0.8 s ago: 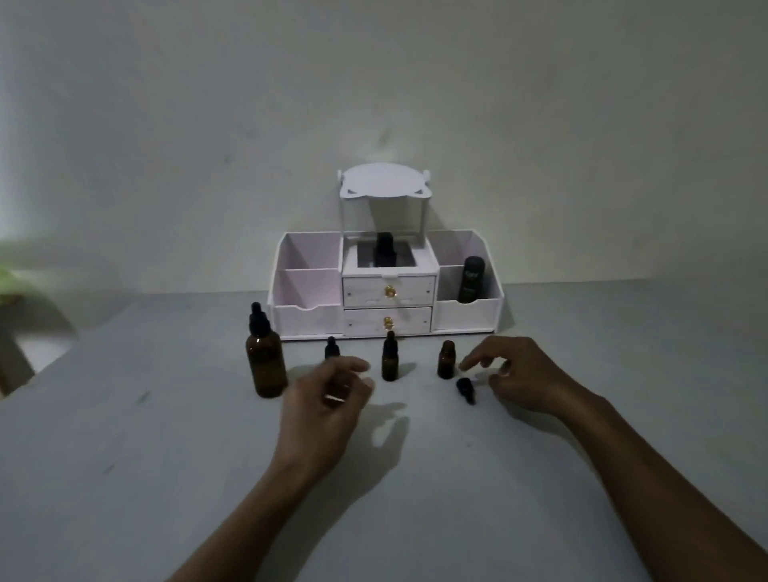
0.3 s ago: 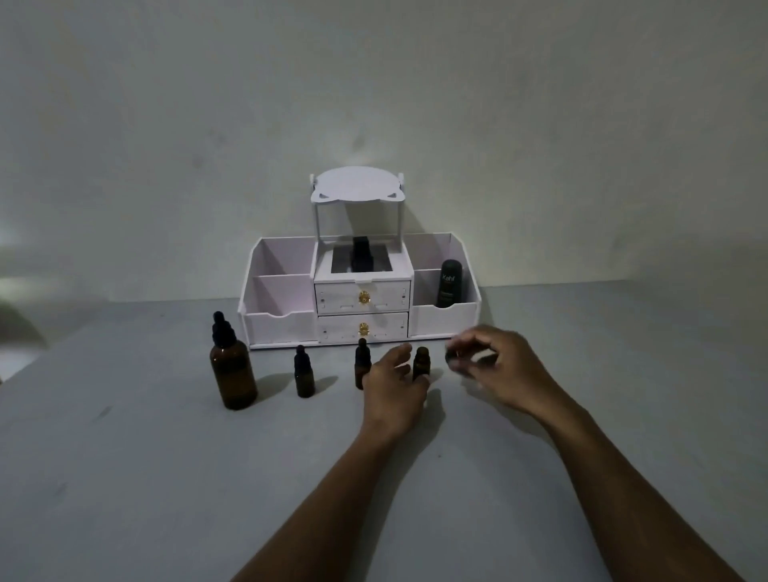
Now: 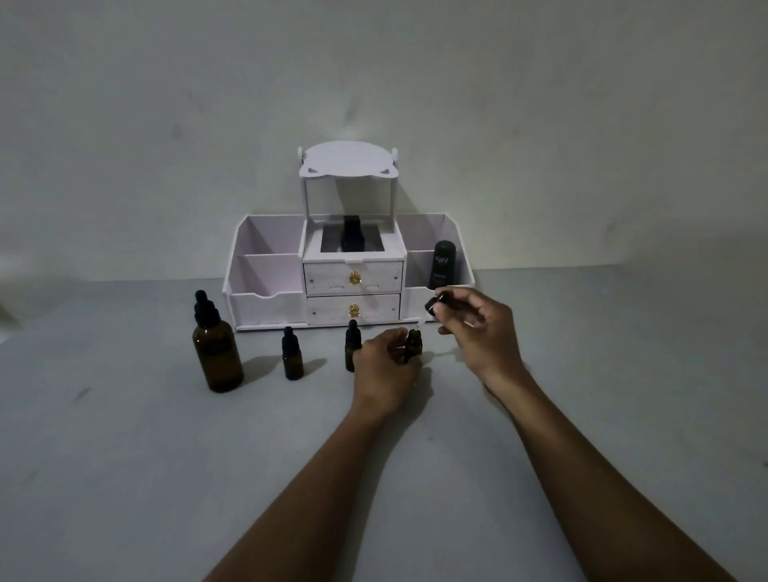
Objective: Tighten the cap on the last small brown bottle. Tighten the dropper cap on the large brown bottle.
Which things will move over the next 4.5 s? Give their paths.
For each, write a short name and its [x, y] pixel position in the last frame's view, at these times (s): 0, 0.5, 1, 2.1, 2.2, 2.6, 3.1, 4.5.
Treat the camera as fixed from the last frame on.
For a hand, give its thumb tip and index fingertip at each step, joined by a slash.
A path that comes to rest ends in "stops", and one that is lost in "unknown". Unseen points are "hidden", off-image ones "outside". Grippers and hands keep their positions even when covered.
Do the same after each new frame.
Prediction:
small black dropper cap: [437, 302] [429, 309] [418, 330] [418, 335] [418, 334] [417, 334] [418, 335] [398, 332]
small brown glass bottle: [413, 346] [412, 347] [410, 351] [416, 353] [416, 353] [415, 352] [415, 353] [394, 356]
left hand: [424, 359]/[408, 332] [415, 357]/[421, 339] [420, 359]/[427, 345] [422, 355]/[418, 334] [423, 355]/[419, 334] [421, 355]/[416, 334] [421, 358]/[416, 335] [206, 364]/[209, 330]
right hand: [437, 306]/[439, 294] [428, 311]/[430, 294] [407, 327]/[421, 314] [419, 322]/[420, 306] [419, 327]/[416, 313] [419, 326]/[418, 314] [418, 326]/[419, 316] [201, 308]/[192, 286]

